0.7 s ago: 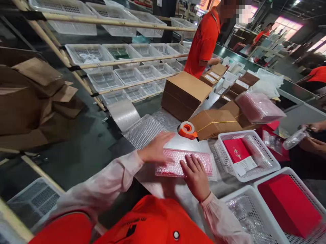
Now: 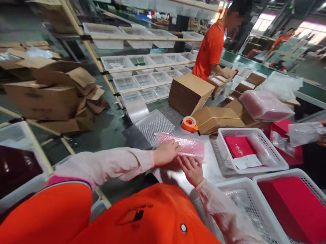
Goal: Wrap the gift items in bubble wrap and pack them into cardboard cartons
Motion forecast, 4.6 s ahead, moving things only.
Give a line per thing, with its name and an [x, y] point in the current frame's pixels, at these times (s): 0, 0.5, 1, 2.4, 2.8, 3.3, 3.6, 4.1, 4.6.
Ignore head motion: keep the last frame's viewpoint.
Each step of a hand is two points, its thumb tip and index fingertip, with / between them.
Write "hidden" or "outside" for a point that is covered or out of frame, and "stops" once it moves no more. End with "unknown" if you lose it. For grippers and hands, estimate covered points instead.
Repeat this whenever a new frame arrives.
red gift box in bubble wrap: [182, 148] [182, 149] [180, 146] [181, 145] [178, 144] [185, 142] [186, 143] stops
orange tape dispenser: [190, 124] [190, 124] [190, 124] [190, 124] [190, 124] [190, 127] [191, 129] [171, 128] hidden
left hand: [177, 151]/[178, 149] [180, 138]/[180, 140] [183, 124]/[182, 127] [176, 150]/[178, 147] [174, 151]/[179, 149] unknown
right hand: [184, 163]/[176, 157] [174, 157]/[177, 143] [171, 155]/[178, 140] [180, 151]/[182, 147] [181, 160]/[179, 141] [185, 148]/[187, 145] unknown

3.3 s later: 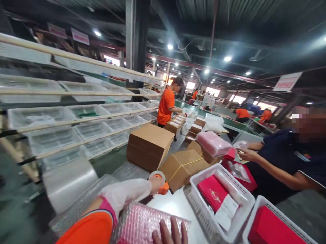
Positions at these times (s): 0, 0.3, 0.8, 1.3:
red gift box in bubble wrap: [150, 227] [152, 230] [156, 235] [155, 233]
orange tape dispenser: [156, 183] [157, 183] [125, 217] hidden

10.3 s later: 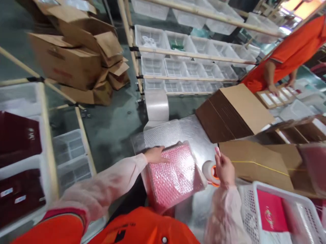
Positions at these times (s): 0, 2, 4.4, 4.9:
red gift box in bubble wrap: hidden [184, 198] [171, 187] [177, 194]
pink utility knife: [218, 152] hidden hidden [208, 216]
right hand: [212, 154]/[208, 154] [190, 218]/[204, 220] [174, 170]/[176, 154] [197, 220]/[180, 202]

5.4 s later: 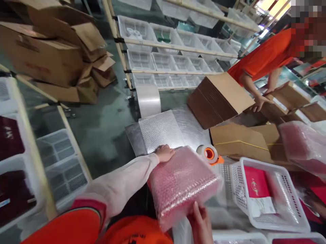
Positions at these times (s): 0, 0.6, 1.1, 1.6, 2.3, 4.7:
red gift box in bubble wrap: [183, 184] [180, 168] [182, 179] [181, 184] [179, 182] [176, 154]
pink utility knife: [204, 188] [204, 188] hidden hidden [192, 134] [165, 132]
left hand: [174, 151]/[174, 153] [174, 144]/[174, 148] [178, 156]/[178, 155] unknown
right hand: [196, 202]/[193, 203] [185, 166]/[185, 170] [185, 183]/[174, 183] [182, 206]/[181, 197] [190, 138]/[194, 136] [187, 144]/[180, 140]

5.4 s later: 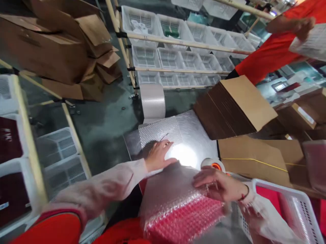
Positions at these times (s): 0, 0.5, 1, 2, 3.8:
red gift box in bubble wrap: [181, 205] [189, 227] [180, 221] [174, 207] [180, 203]
orange tape dispenser: [214, 167] [214, 167] [214, 167] [214, 167] [126, 190]
left hand: [172, 154]/[170, 141] [191, 217]/[201, 198] [164, 239]/[184, 239] [165, 238]/[174, 223] [140, 217]/[134, 197]

